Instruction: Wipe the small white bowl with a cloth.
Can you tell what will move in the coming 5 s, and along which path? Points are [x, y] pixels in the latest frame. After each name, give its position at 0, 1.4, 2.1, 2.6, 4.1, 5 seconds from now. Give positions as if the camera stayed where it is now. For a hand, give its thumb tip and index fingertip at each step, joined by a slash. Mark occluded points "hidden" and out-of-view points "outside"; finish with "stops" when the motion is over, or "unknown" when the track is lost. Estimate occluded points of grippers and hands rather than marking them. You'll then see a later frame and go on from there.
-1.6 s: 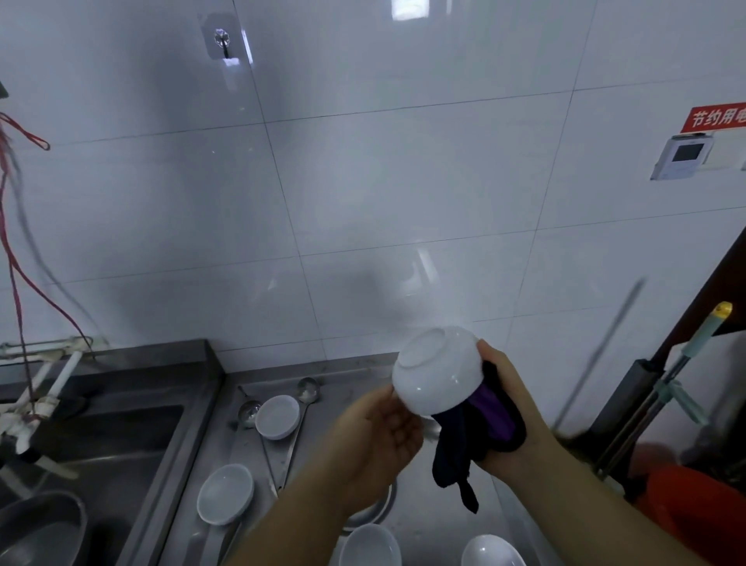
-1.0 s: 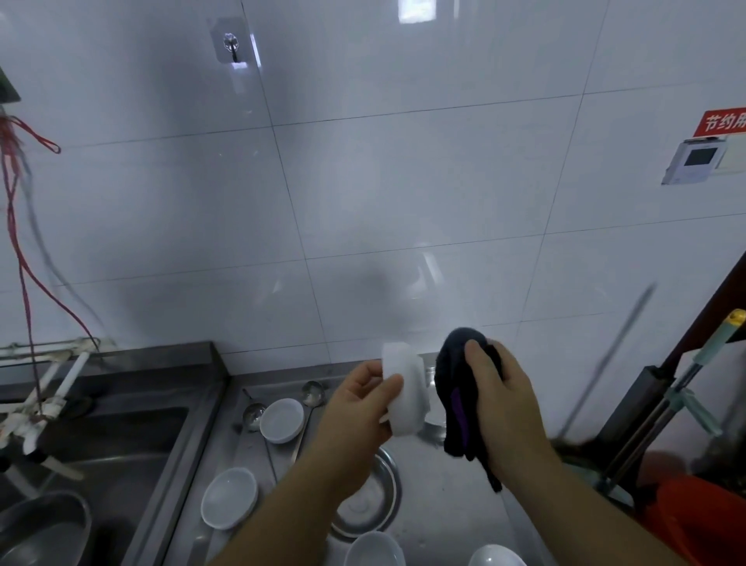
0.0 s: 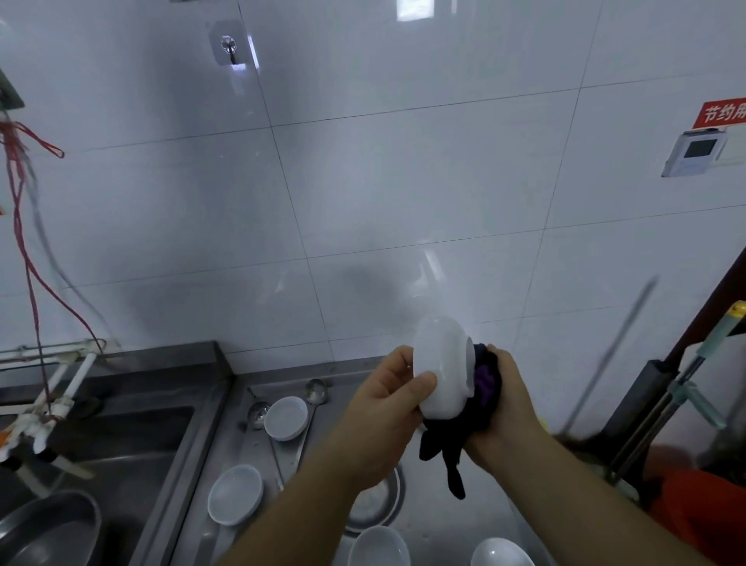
dark purple cloth: [469, 414] [479, 384] [536, 449] [561, 498] [499, 463] [547, 530]
small white bowl: [443, 368] [447, 360] [473, 393] [496, 439] [463, 480] [451, 470]
left hand: [432, 379]/[440, 359] [451, 391]/[461, 377] [508, 429]/[506, 419] [470, 443]/[486, 444] [437, 469]/[435, 464] outside
right hand: [469, 347]/[448, 355] [482, 347]/[470, 342] [506, 382]/[509, 387] [540, 422]/[529, 430] [490, 464]/[497, 461] [525, 515]/[537, 515]

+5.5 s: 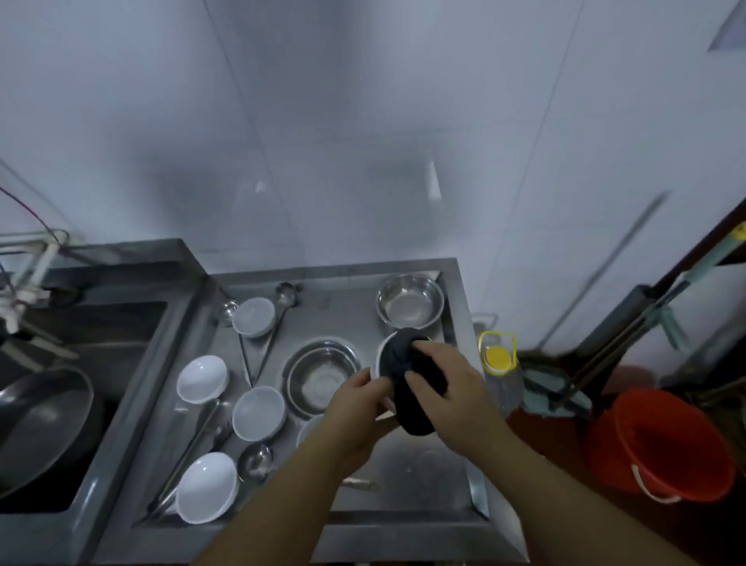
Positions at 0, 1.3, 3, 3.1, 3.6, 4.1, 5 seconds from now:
dark purple cloth: [411, 380] [337, 369] [391, 378] [393, 377] [385, 367] [373, 272] [361, 316]
small white bowl: [389, 364] [279, 333] [358, 312] [364, 309] [359, 287] [318, 289] [347, 244]
left hand: [397, 394]/[402, 384] [270, 327]/[314, 292] [375, 351]/[359, 253] [375, 338]/[363, 253] [313, 289]/[346, 286] [317, 279]/[328, 269] [326, 253]/[346, 245]
right hand: [410, 373]/[410, 345] [303, 319]/[294, 345] [367, 259]/[355, 274] [376, 258]/[363, 270] [416, 266]/[367, 287] [368, 225]/[374, 221] [376, 226]/[350, 244]

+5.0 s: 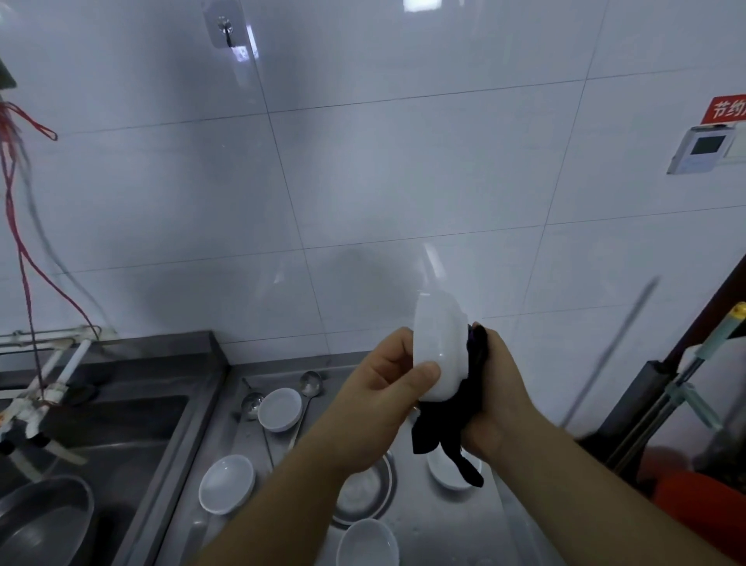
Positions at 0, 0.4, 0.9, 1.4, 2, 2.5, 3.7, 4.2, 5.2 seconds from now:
dark purple cloth: [452, 411] [476, 390] [469, 399] [449, 425] [456, 454] [468, 513] [526, 553] [519, 554] [426, 559]
small white bowl: [441, 345] [440, 353] [436, 349] [427, 361] [411, 403] [432, 458] [480, 550] [472, 548] [471, 551]
left hand: [434, 356]/[444, 347] [409, 334]/[434, 325] [430, 373]/[440, 335] [435, 409]/[435, 414] [418, 447]/[421, 440] [393, 454]/[403, 454] [450, 550]/[459, 538] [443, 547]/[450, 535] outside/[339, 562]
right hand: [455, 327]/[438, 344] [466, 305]/[442, 317] [467, 317]/[454, 335] [449, 346]/[426, 351] [440, 390]/[446, 391] [464, 447]/[458, 444] [510, 552]/[520, 537] [504, 556]/[510, 531] outside/[427, 565]

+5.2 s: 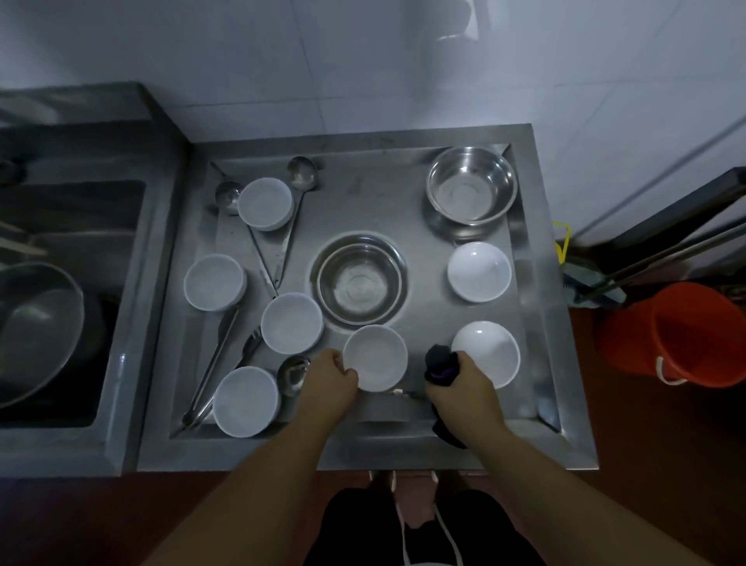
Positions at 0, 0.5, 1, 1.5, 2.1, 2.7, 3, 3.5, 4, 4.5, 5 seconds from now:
dark purple cloth: [441, 371] [424, 375] [398, 339] [314, 301] [279, 269] [330, 438] [333, 316] [424, 393] [378, 374] [412, 382] [413, 342]
small white bowl: [375, 357] [380, 357] [368, 326] [308, 256] [266, 242] [261, 293] [272, 249] [305, 260] [308, 226] [355, 228] [385, 183]
left hand: [350, 375]/[345, 363] [355, 366]/[355, 361] [350, 343]/[359, 335] [263, 273]/[307, 247] [209, 273]/[286, 198] [157, 376]/[312, 233] [217, 367]/[322, 214] [267, 342]/[318, 200] [316, 288]/[299, 164] [364, 315]/[328, 110] [280, 207]/[347, 210]
right hand: [431, 384]/[442, 377] [403, 382]/[420, 369] [396, 315]/[407, 292] [299, 305]/[282, 229] [234, 257]/[171, 231] [199, 301]/[236, 307] [333, 180]/[282, 200] [307, 252]/[274, 269] [317, 156]/[271, 152] [365, 121]/[316, 183] [505, 127]/[377, 165]

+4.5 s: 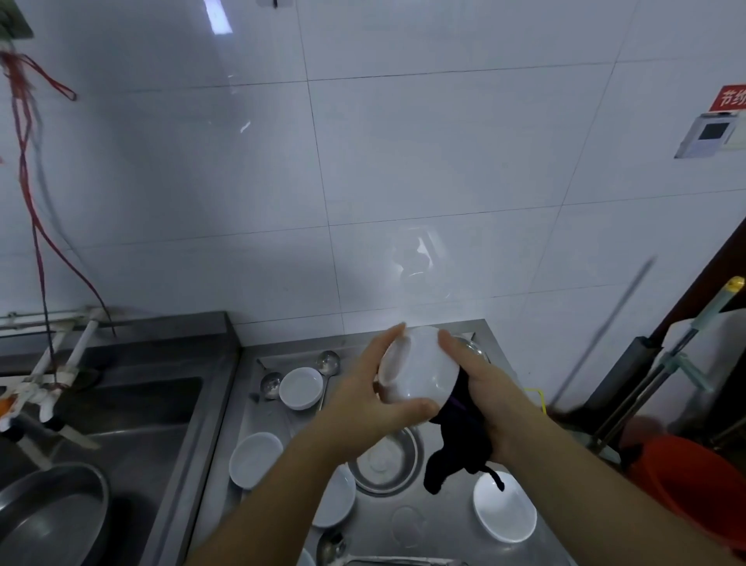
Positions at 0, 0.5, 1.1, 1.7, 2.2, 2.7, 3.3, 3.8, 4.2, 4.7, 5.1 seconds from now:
dark purple cloth: [460, 434] [453, 429] [438, 358] [421, 338] [442, 402] [432, 412] [438, 414] [446, 400] [461, 368] [472, 416] [474, 449]
small white bowl: [417, 371] [424, 352] [389, 371] [407, 384] [421, 354] [414, 356] [427, 356] [428, 357] [430, 352] [427, 367] [449, 386]
left hand: [434, 403]/[404, 326] [388, 363]/[411, 364] [386, 357]/[395, 354] [399, 369]/[410, 369] [412, 361]/[420, 339] [399, 355]/[412, 353] [416, 379]/[427, 363] [432, 380]/[442, 361] [437, 382]/[448, 359] [447, 405]/[439, 408] [442, 397]/[442, 375]
right hand: [431, 330]/[401, 353] [471, 328]/[420, 345] [446, 324]/[442, 314] [415, 306]/[405, 307] [441, 319]/[420, 339] [433, 329]/[407, 346] [446, 339]/[419, 356] [457, 340]/[440, 340] [469, 335]/[454, 333] [439, 350]/[461, 342] [473, 373]/[472, 370]

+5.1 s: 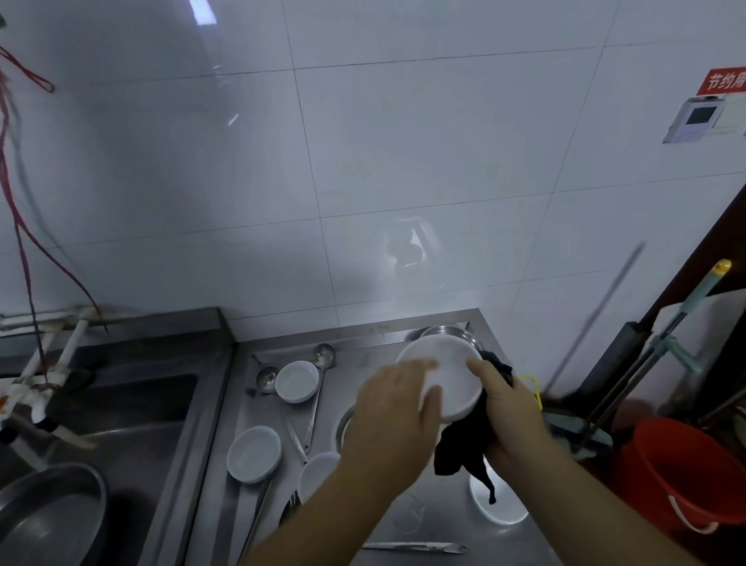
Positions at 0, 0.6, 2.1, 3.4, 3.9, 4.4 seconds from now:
dark purple cloth: [469, 434] [515, 441] [509, 405] [414, 454] [337, 528] [335, 542]
small white bowl: [443, 373] [471, 384] [476, 410] stops
left hand: [436, 384]/[435, 363] [432, 386]/[436, 377] [452, 413]/[456, 408] [353, 496]/[354, 488] outside/[265, 547] outside
right hand: [467, 360]/[466, 357] [504, 371]/[492, 381] [501, 403]/[507, 396] [412, 465]/[417, 463] [336, 542]/[340, 537] [330, 559]/[336, 547]

